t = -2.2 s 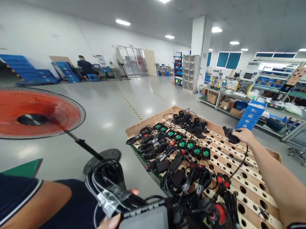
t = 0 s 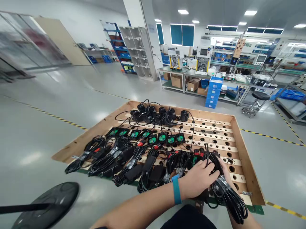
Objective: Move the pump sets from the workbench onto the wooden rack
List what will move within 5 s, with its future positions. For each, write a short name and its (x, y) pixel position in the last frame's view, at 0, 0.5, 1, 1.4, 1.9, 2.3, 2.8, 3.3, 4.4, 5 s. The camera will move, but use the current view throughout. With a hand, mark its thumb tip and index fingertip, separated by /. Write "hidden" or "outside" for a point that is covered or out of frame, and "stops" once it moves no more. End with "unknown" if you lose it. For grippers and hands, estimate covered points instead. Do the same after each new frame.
black pump with wired green circuit box: (197, 160) (208, 165) (204, 148) (201, 137) (190, 134) (190, 135) (189, 138) stops
power adapter with coiled black cable: (225, 188) (249, 164) (253, 183) (242, 181) (233, 186) (235, 189) (233, 190) (230, 191) (221, 176) (226, 174)
left hand: (215, 183)/(220, 173) (204, 170)/(202, 167) unknown

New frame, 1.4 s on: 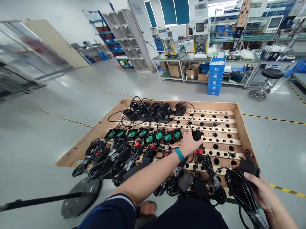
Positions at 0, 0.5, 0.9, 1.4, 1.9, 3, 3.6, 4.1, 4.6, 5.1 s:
black pump with wired green circuit box: (196, 135) (188, 130) (188, 131) (186, 134) (187, 136) (188, 136) (187, 136) (188, 136) (186, 136) (183, 138)
power adapter with coiled black cable: (244, 188) (234, 186) (237, 188) (235, 189) (231, 192) (222, 174) (227, 172) (230, 180) (230, 177) (230, 176)
left hand: (201, 141)/(194, 134) (193, 132)/(186, 127) (192, 133)/(186, 129) (191, 135)/(184, 130) (191, 138)/(185, 130) (191, 139)/(185, 131) (192, 138)/(186, 131) (192, 139)/(186, 131) (191, 139)/(186, 131) (195, 158)/(193, 145)
right hand: (244, 173)/(239, 166) (232, 171)/(229, 157) (243, 174)/(245, 172) (242, 176)/(247, 172) (232, 191)/(239, 176) (217, 166)/(224, 168) (239, 162)/(240, 156) (241, 181)/(240, 179) (238, 165)/(238, 161) (235, 158)/(236, 158)

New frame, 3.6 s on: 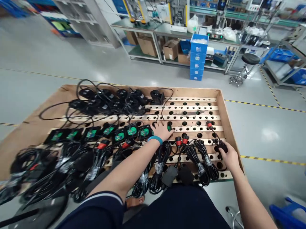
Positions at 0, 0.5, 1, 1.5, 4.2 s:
black pump with wired green circuit box: (168, 128) (169, 128) (166, 128) (162, 132) hidden
left hand: (174, 130)/(166, 122) (173, 130)/(167, 123) (173, 131)/(167, 122) (178, 152)/(174, 139) unknown
right hand: (221, 148)/(222, 143) (222, 164)/(221, 162) (220, 150)/(220, 146) (218, 145)/(219, 145) outside

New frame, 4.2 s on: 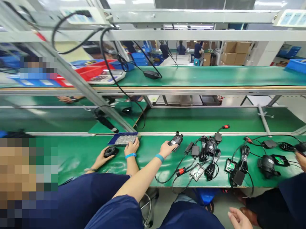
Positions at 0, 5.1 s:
power adapter with coiled black cable: (207, 149) outside
right hand: (230, 213)/(228, 211) outside

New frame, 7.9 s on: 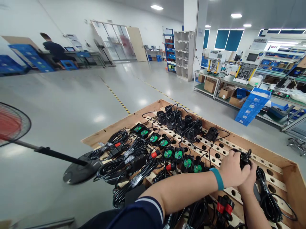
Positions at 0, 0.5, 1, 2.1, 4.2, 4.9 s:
black pump with wired green circuit box: (244, 161) (252, 177) (247, 171) (232, 168) (208, 141) (207, 146)
left hand: (248, 165)/(244, 157) (210, 133)/(214, 126) (203, 151)/(203, 150) (167, 130)/(171, 121) (210, 149)/(211, 145) (208, 146)/(208, 140)
right hand: (239, 164)/(246, 159) (245, 176)/(258, 173) (246, 168)/(252, 163) (232, 166)/(240, 164) (202, 149)/(210, 144) (211, 156)/(211, 156)

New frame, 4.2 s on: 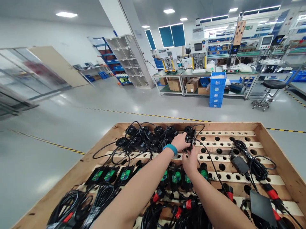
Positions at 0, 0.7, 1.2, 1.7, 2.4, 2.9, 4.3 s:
black pump with wired green circuit box: (188, 142) (191, 147) (191, 145) (190, 145) (189, 144) (189, 144) (238, 213)
power adapter with coiled black cable: (249, 162) (249, 162) (249, 162) (249, 162) (255, 163) (260, 161) (248, 165)
left hand: (192, 150)/(192, 145) (190, 148)/(188, 141) (191, 146)/(187, 141) (192, 147)/(187, 136) (203, 164)/(200, 152) outside/(273, 212) outside/(258, 222)
right hand: (185, 154)/(191, 144) (198, 154)/(198, 154) (201, 149)/(200, 150) unknown

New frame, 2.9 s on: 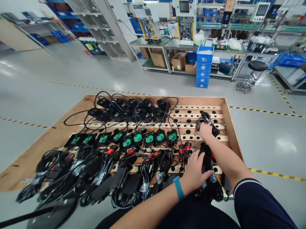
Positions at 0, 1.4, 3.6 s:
black pump with wired green circuit box: (160, 115) (193, 161) (190, 149)
power adapter with coiled black cable: (207, 124) (199, 127) (217, 159)
left hand: (212, 172)/(206, 153) (190, 165)/(192, 158) (184, 148)/(184, 147)
right hand: (198, 131)/(203, 125) (204, 129)/(207, 126) (214, 158)/(218, 158)

